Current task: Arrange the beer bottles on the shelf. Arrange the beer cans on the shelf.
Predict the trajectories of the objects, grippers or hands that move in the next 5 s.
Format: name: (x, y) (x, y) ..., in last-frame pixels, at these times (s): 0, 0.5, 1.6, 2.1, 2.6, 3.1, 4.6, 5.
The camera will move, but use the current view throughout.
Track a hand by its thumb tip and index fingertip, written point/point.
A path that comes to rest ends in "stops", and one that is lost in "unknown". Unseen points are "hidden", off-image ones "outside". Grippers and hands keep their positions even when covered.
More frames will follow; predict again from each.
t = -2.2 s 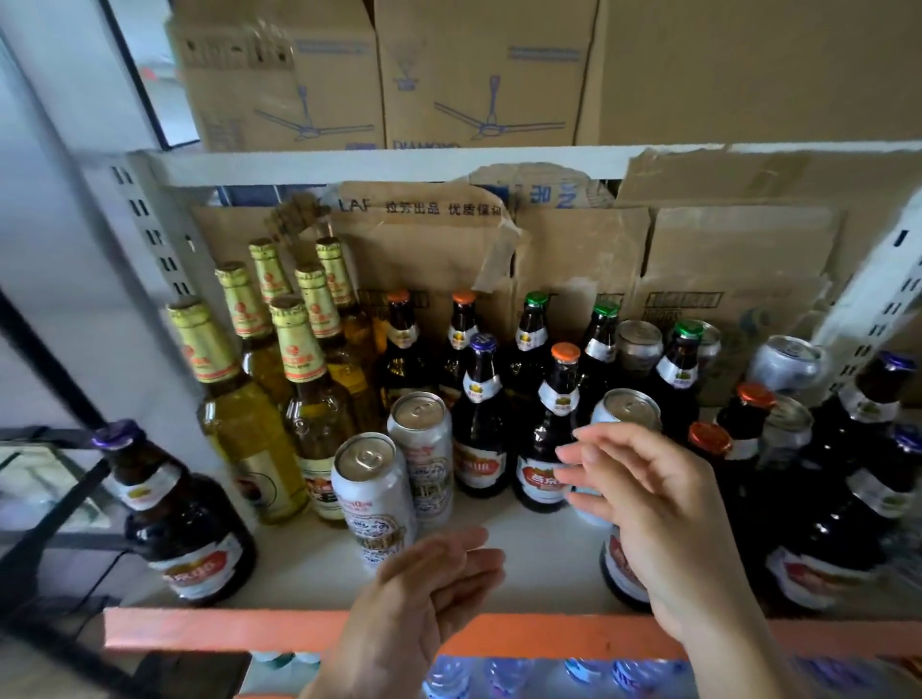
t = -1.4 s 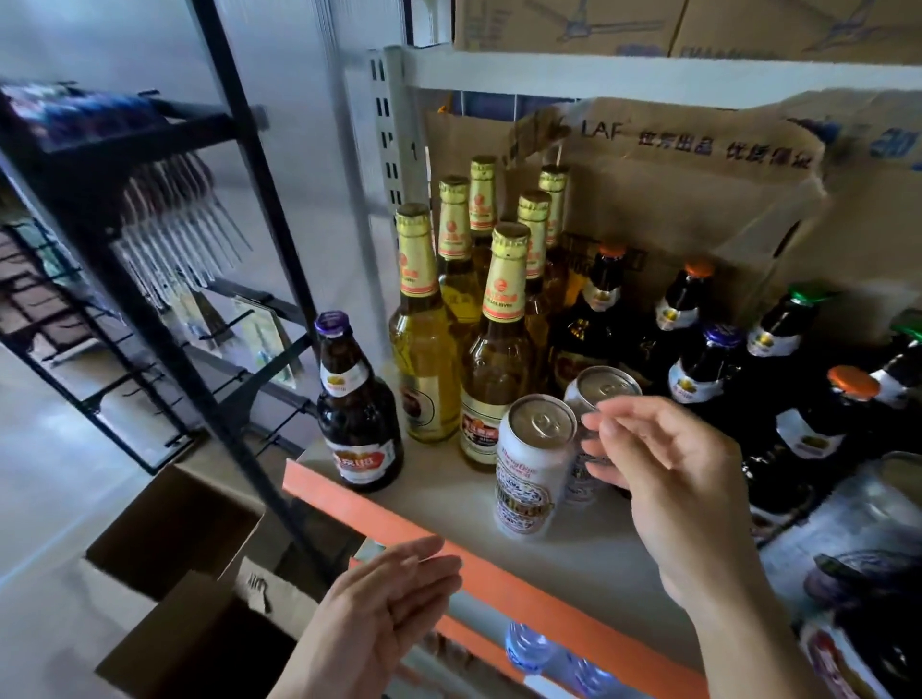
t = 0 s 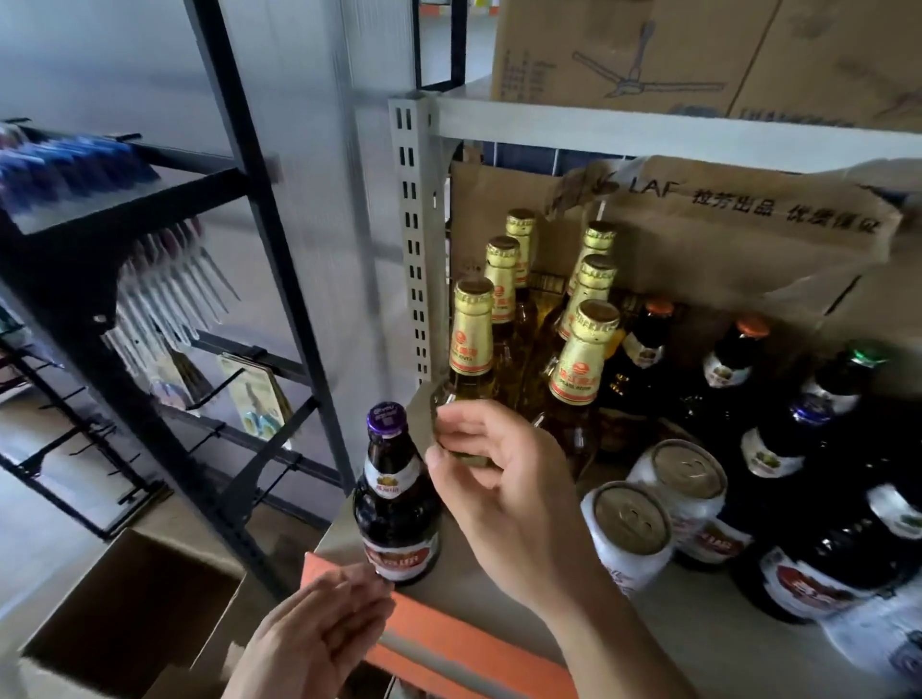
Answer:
dark beer bottle with orange cap: (843, 548) (843, 548) (863, 582) (870, 637) outside (916, 457) (732, 374) (694, 400)
left hand: (349, 579)/(379, 582) (544, 658)/(546, 664) (686, 682)/(716, 692) (720, 697)/(739, 698) outside/(787, 663) (699, 472)/(761, 512) (661, 421)/(640, 421) (660, 432)/(665, 462)
right hand: (432, 448)/(430, 406) (736, 446)/(728, 424) (919, 494)/outside outside outside outside (802, 264)/(816, 253) (676, 324)/(699, 303)

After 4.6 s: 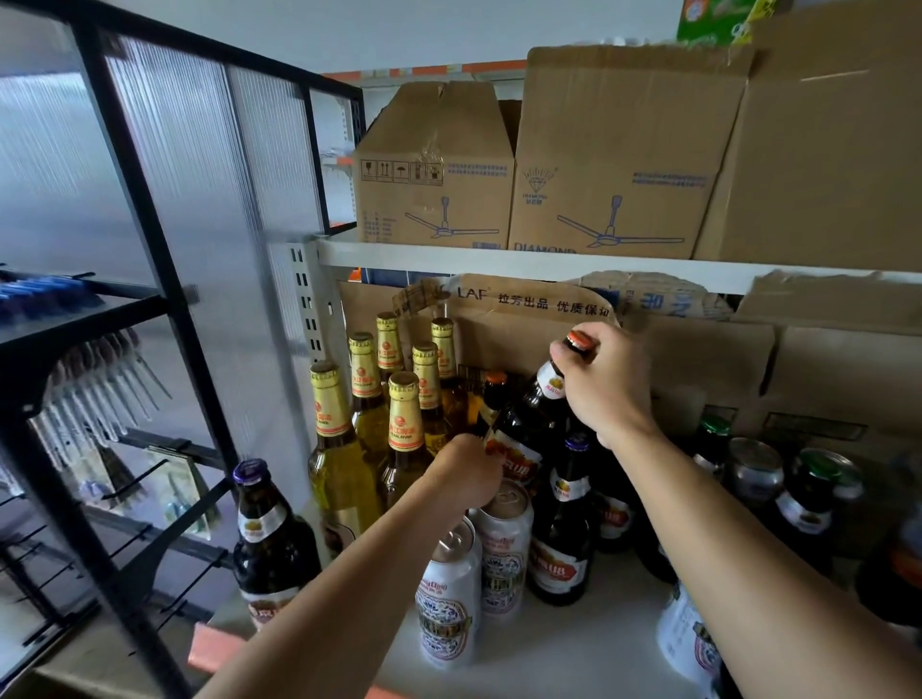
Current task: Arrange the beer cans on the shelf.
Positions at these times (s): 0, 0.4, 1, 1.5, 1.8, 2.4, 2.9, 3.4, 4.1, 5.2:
dark beer bottle with orange cap: (530, 422) (502, 444) (475, 462) (477, 478) stops
white beer can: (449, 598) (449, 598) (449, 598) (449, 598) (449, 598) (449, 598) (426, 606) (554, 633) (644, 675) (610, 681)
white beer can: (503, 549) (503, 549) (503, 549) (503, 549) (503, 549) (503, 549) (503, 549) (503, 549) (503, 549) (467, 565)
left hand: (488, 465)/(481, 469) (472, 470)/(476, 494) (439, 501)/(440, 527) (422, 542)/(446, 521) (500, 619)/(530, 612) (371, 634)/(396, 628) (389, 642)/(403, 641) (475, 659)/(507, 663) outside (387, 661)/(410, 648)
right hand: (553, 340)/(564, 332) (489, 389)/(508, 372) (462, 426)/(481, 397) (522, 459)/(518, 444) (567, 537)/(562, 525) (537, 572)/(536, 560) (406, 572)/(436, 514) (561, 591)/(575, 565) (629, 600)/(656, 571) (461, 538)/(493, 481)

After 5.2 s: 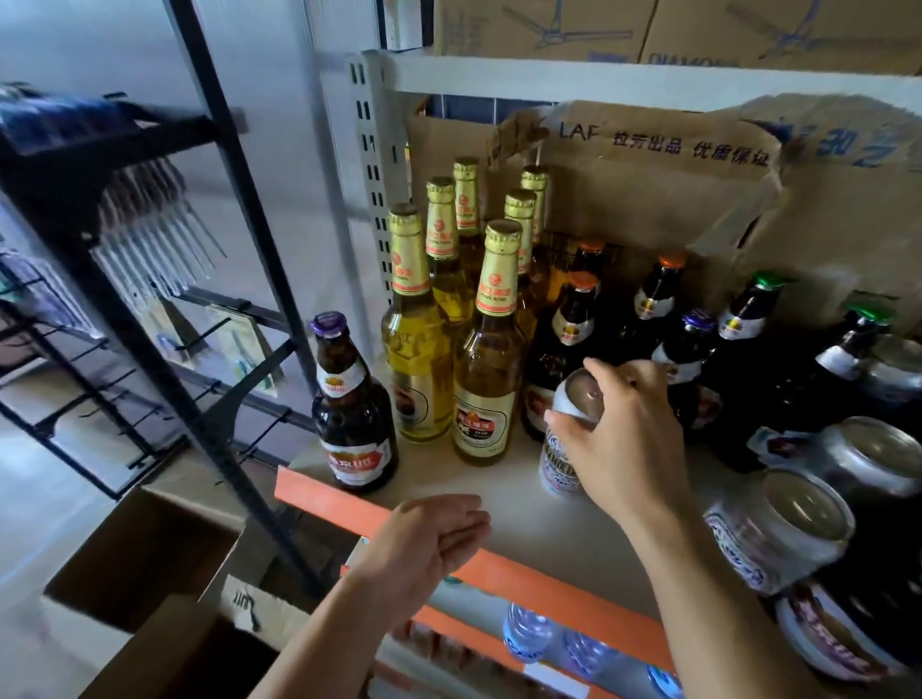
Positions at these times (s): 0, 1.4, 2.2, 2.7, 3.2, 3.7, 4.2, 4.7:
white beer can: (572, 437) (694, 469) (721, 474) stops
left hand: (464, 515)/(485, 507) (620, 527)/(654, 517) (568, 518)/(591, 512) (385, 520)/(408, 523) (386, 506)/(410, 518) (575, 543)/(605, 551) (761, 627)/(786, 650) (714, 581)/(749, 609)
right hand: (549, 411)/(586, 358) (712, 405)/(771, 424) (691, 383)/(713, 353) (407, 403)/(415, 379) (418, 418)/(431, 391) (692, 478)/(691, 456) outside outside

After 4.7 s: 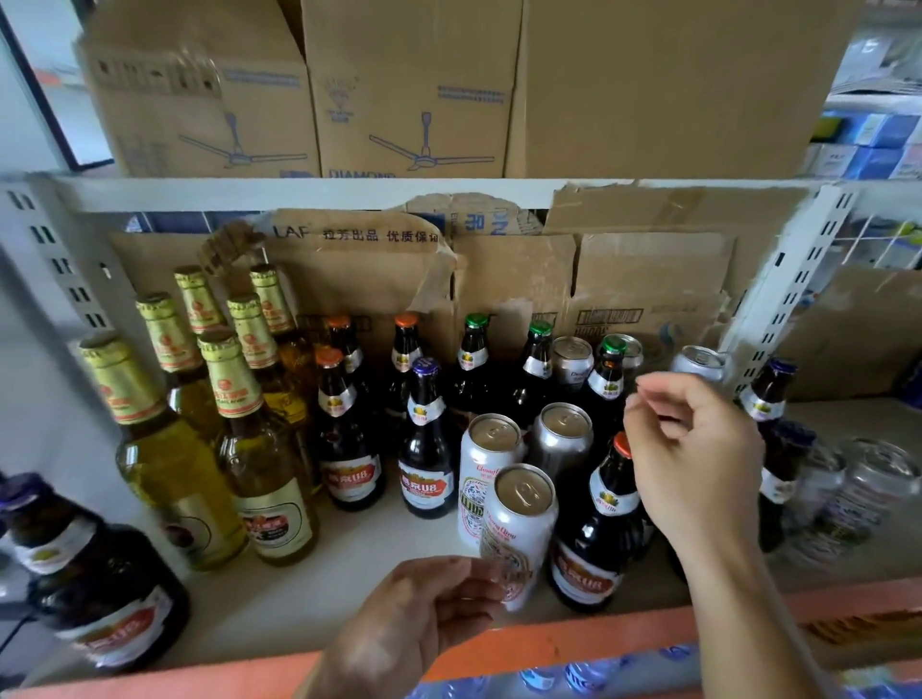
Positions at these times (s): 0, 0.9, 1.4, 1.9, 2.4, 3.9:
dark beer bottle with orange cap: (403, 378) (403, 378) (402, 379) (401, 352) (381, 277) (344, 491)
left hand: (473, 578)/(505, 587) (388, 489)/(403, 488) (362, 514)/(380, 514) (359, 498)/(374, 496) (338, 384)/(355, 373) (327, 585)/(340, 575)
right hand: (633, 397)/(630, 383) (417, 335)/(428, 336) (391, 336)/(395, 310) (400, 276)/(404, 267) (410, 134)/(404, 119) (324, 397)/(332, 385)

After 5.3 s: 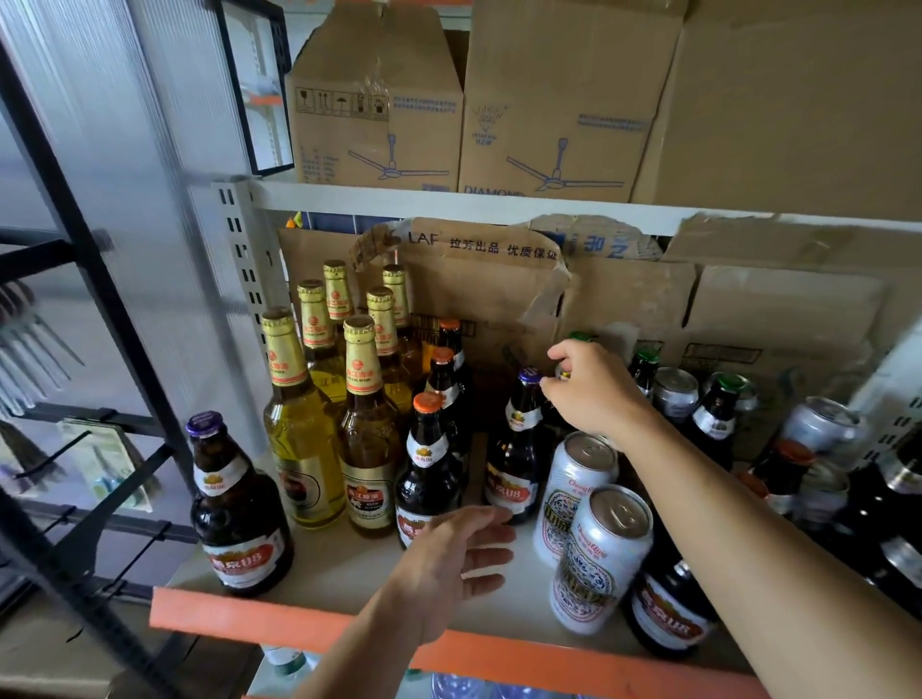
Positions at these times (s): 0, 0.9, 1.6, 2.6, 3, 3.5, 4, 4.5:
dark beer bottle with purple cap: (517, 451) (517, 453) (511, 465) (524, 419) (512, 408) (501, 394) stops
left hand: (490, 512)/(515, 520) (479, 529)/(497, 542) (456, 564)/(476, 568) (526, 531)/(534, 502) (516, 493)/(508, 442) (512, 489)/(508, 456) (516, 489)/(506, 451) (520, 503)/(533, 491)
right hand: (543, 376)/(546, 347) (504, 390)/(519, 373) (516, 397)/(526, 390) (532, 334)/(530, 327) (518, 340)/(515, 332) (505, 333)/(511, 335) (506, 335)/(497, 328) (511, 332)/(511, 315)

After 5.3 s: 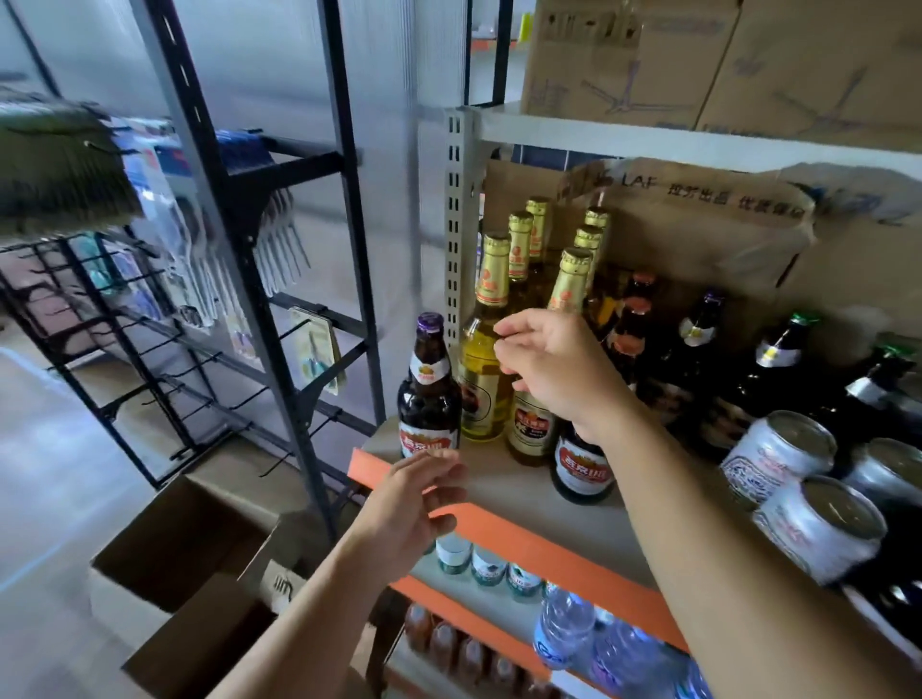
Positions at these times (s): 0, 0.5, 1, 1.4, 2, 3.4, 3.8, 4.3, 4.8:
dark beer bottle with purple cap: (429, 396) (426, 400) (456, 402) (556, 393) (669, 446) (679, 411) stops
left hand: (458, 458)/(463, 462) (379, 453)/(400, 447) (398, 449)/(416, 461) (479, 443)/(499, 447) (594, 481)/(613, 500) (672, 508)/(672, 488) (672, 497)/(673, 485) (668, 500)/(674, 491) (675, 508)/(682, 498)
right hand: (496, 344)/(489, 330) (406, 336)/(423, 314) (454, 325)/(471, 312) (597, 272)/(595, 265) (743, 317)/(748, 311) (706, 328)/(721, 327) (689, 330)/(710, 326) stops

